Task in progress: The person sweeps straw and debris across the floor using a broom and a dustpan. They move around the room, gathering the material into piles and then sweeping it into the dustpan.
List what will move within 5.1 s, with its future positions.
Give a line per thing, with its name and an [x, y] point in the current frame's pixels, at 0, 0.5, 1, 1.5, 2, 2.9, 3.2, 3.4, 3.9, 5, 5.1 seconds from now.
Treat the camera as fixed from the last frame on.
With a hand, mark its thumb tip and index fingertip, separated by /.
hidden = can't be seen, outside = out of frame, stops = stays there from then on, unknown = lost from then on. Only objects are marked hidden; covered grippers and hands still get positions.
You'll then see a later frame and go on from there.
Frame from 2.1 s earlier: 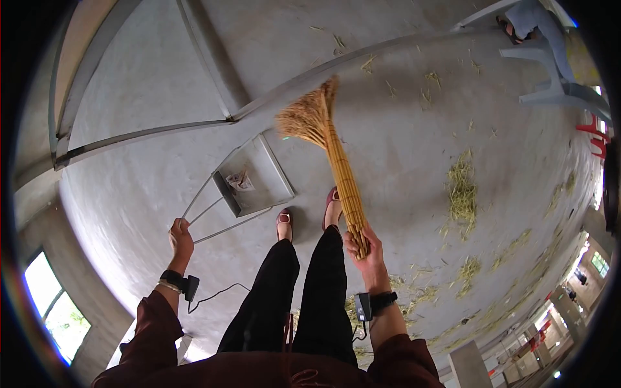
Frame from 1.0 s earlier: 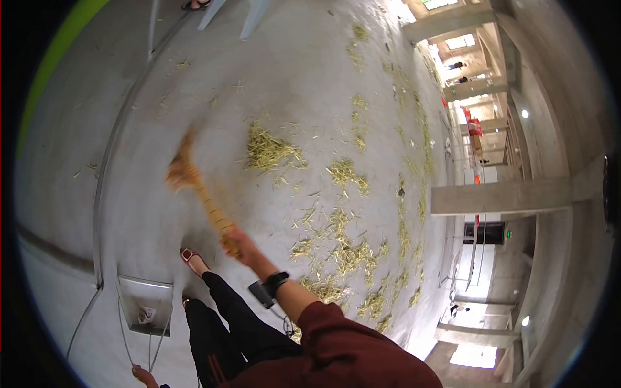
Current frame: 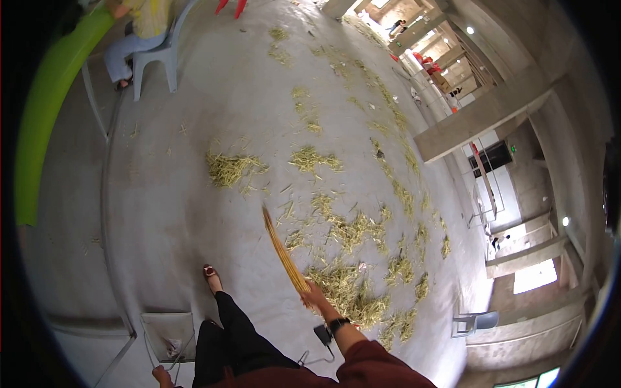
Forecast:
straw hand broom: [281, 250] [336, 347] [362, 373] outside outside outside [384, 387] [383, 359] [399, 324] [394, 328] [396, 335]
long-handled metal dustpan: [169, 337] [191, 326] [265, 336] [293, 338] [292, 339] [338, 340] [337, 333] [338, 329] [348, 323] [336, 323] [340, 325]
crumpled printed wrapper: [174, 347] [189, 337] [257, 348] [279, 345] [282, 343] [333, 345] [333, 336] [336, 331] [346, 326] [334, 328] [338, 328]
plastic bottle with red cap: hidden [352, 331] [352, 331] [352, 331] [352, 331] [352, 331] [352, 331] [352, 331] [363, 281] [357, 274] [356, 276]
large pile of loose straw: [347, 294] [347, 294] [347, 294] [347, 294] [347, 294] [347, 294] [347, 294] [347, 294] [338, 282] [343, 286] [346, 287]
left hand: [160, 366]/[162, 369] [168, 354]/[172, 357] [215, 347]/[214, 348] [261, 338]/[259, 341] [264, 328]/[260, 332] [334, 332]/[330, 337] [337, 325]/[333, 326] [339, 324]/[334, 324] [350, 322]/[346, 323] [340, 322]/[336, 322] [343, 322]/[340, 324]
right hand: [299, 291]/[301, 280] [342, 376]/[345, 366] outside outside outside outside [378, 387]/outside [376, 357]/[375, 359] [390, 343]/[390, 338] [388, 348]/[384, 344] [387, 359]/[389, 354]

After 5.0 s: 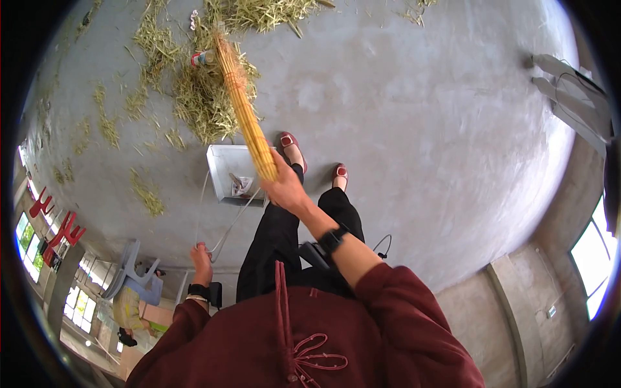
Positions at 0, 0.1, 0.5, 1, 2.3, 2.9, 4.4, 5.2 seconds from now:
straw hand broom: [243, 107] [269, 99] [463, 53] [303, 11] outside outside outside outside
long-handled metal dustpan: [236, 175] [239, 171] [245, 155] [269, 129] [279, 58] [302, 39] [289, 69] outside
crumpled printed wrapper: [241, 184] [238, 183] [245, 168] [275, 143] [287, 69] [302, 48] [294, 81] outside
large pile of loose straw: [213, 95] [218, 86] [218, 86] [219, 80] [202, 51] [208, 37] [208, 37] [201, 20]
left hand: [200, 244]/[203, 244] [200, 242]/[204, 242] [201, 242]/[208, 244] [224, 236]/[234, 236] [237, 139]/[249, 144] [253, 123]/[266, 127] [264, 159]/[271, 160] [279, 39]/[291, 54]
right hand: [264, 185]/[269, 154] [298, 188]/[306, 152] [449, 90]/[462, 77] [306, 80]/[318, 51] [295, 17]/outside [472, 2]/outside [380, 3]/outside outside

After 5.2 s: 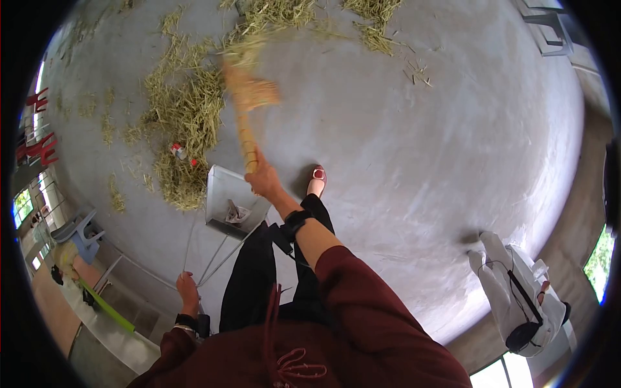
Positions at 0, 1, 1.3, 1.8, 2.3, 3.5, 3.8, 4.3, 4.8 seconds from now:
straw hand broom: [244, 112] [228, 111] [431, 112] [348, 44] [432, 37] outside outside outside [461, 4]
long-handled metal dustpan: [236, 202] [236, 174] [245, 158] [267, 125] [273, 100] [259, 63] [265, 52] [299, 22] [316, 7]
crumpled printed wrapper: [237, 211] [237, 183] [241, 167] [266, 136] [275, 111] [257, 72] [267, 59] [306, 30] [320, 14]
large pile of loose straw: [187, 121] [185, 113] [192, 94] stops
left hand: [185, 274]/[191, 276] [189, 234]/[196, 237] [187, 221]/[193, 225] [192, 197]/[199, 202] [196, 171]/[204, 174] [194, 125]/[202, 129] [196, 109]/[203, 114] [217, 53]/[223, 58] [240, 19]/[244, 25]
right hand: [248, 176]/[259, 143] [246, 184]/[254, 152] [406, 163]/[428, 148] [319, 98]/[344, 76] [428, 97]/[445, 79] [430, 25]/[442, 16] outside outside [448, 17]/[452, 18]

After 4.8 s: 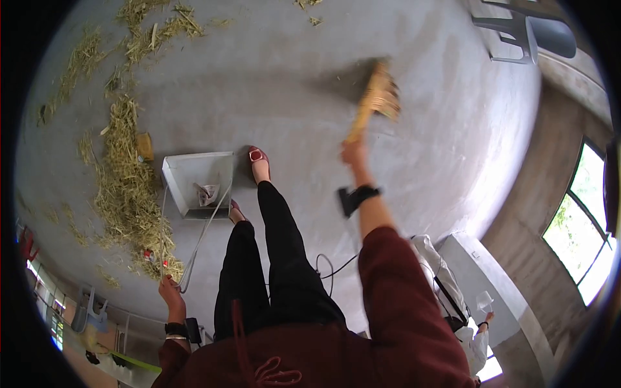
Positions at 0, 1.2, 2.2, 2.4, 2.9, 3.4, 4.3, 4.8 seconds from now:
straw hand broom: [369, 103] [341, 124] [107, 78] [273, 14] [87, 131] [239, 22] outside outside
long-handled metal dustpan: [199, 183] [197, 181] [162, 182] [155, 177] [161, 165] [161, 165] [161, 124] [146, 56]
crumpled printed wrapper: [206, 194] [205, 195] [167, 193] [160, 191] [163, 184] [166, 176] [163, 136] [143, 70]
left hand: [165, 277]/[170, 276] [157, 279]/[163, 279] [155, 269]/[160, 268] [154, 269]/[159, 269] [155, 270]/[160, 268] [158, 276]/[165, 273] [131, 249]/[140, 248] [96, 183]/[105, 182]
right hand: [342, 143]/[350, 135] [338, 231]/[356, 200] [155, 152]/[152, 110] [274, 89]/[295, 52] [119, 183]/[123, 146] [239, 68]/[244, 73] outside outside

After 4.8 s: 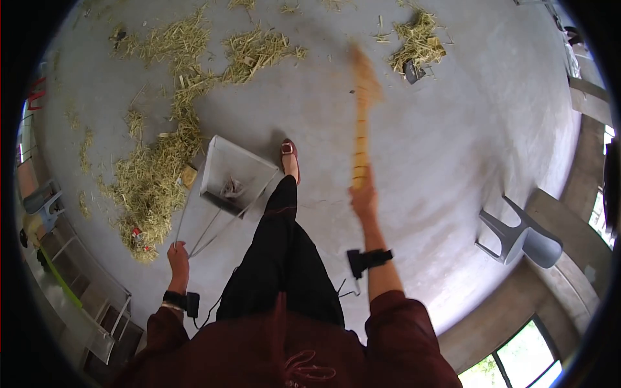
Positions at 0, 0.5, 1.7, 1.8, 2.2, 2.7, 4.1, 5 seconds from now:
straw hand broom: [363, 118] [256, 89] [409, 33] [455, 42] [434, 30] [377, 9] [377, 73] [254, 119]
long-handled metal dustpan: [238, 177] [247, 134] [299, 95] [298, 96] [298, 98] [300, 94] [245, 151] [232, 163]
crumpled printed wrapper: [232, 188] [242, 144] [297, 106] [296, 106] [297, 107] [297, 105] [250, 159] [235, 171]
left hand: [178, 246]/[184, 247] [185, 198]/[190, 202] [231, 159]/[236, 163] [230, 158]/[235, 161] [231, 159]/[237, 161] [240, 162]/[245, 165] [216, 236]/[220, 234] [210, 244]/[214, 242]
right hand: [353, 190]/[370, 165] [267, 156]/[281, 125] [434, 100]/[437, 77] [459, 92]/[467, 77] [424, 45]/[423, 50] [412, 67]/[410, 47] [361, 94]/[366, 92] [249, 157]/[260, 140]

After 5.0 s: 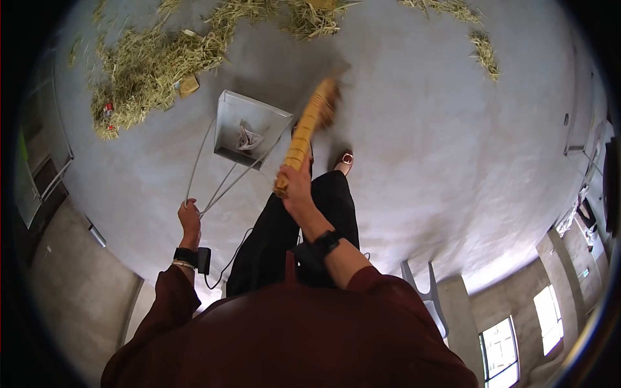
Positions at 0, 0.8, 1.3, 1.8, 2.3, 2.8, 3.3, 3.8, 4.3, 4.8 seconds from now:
straw hand broom: [308, 128] [485, 173] [493, 115] [502, 54] outside outside outside outside outside outside
long-handled metal dustpan: [250, 129] [287, 130] [351, 105] [360, 67] [345, 54] [341, 42] [341, 32] [344, 30] stops
crumpled printed wrapper: [248, 139] [290, 142] [352, 120] [360, 76] [344, 65] [340, 53] [341, 43] [342, 39] [337, 39] [341, 36]
left hand: [192, 201]/[196, 199] [214, 196]/[217, 198] [259, 167]/[262, 167] [293, 134]/[297, 137] [290, 115]/[294, 118] [289, 107]/[292, 112] [300, 90]/[302, 98] [301, 83]/[302, 90] [300, 85]/[301, 93] [303, 75]/[304, 84]
right hand: [282, 168]/[299, 150] [474, 175]/[476, 179] [475, 179]/[490, 164] [485, 65]/[490, 64] [475, 25]/[473, 2] outside outside outside [503, 23]/[509, 13] [491, 7]/outside

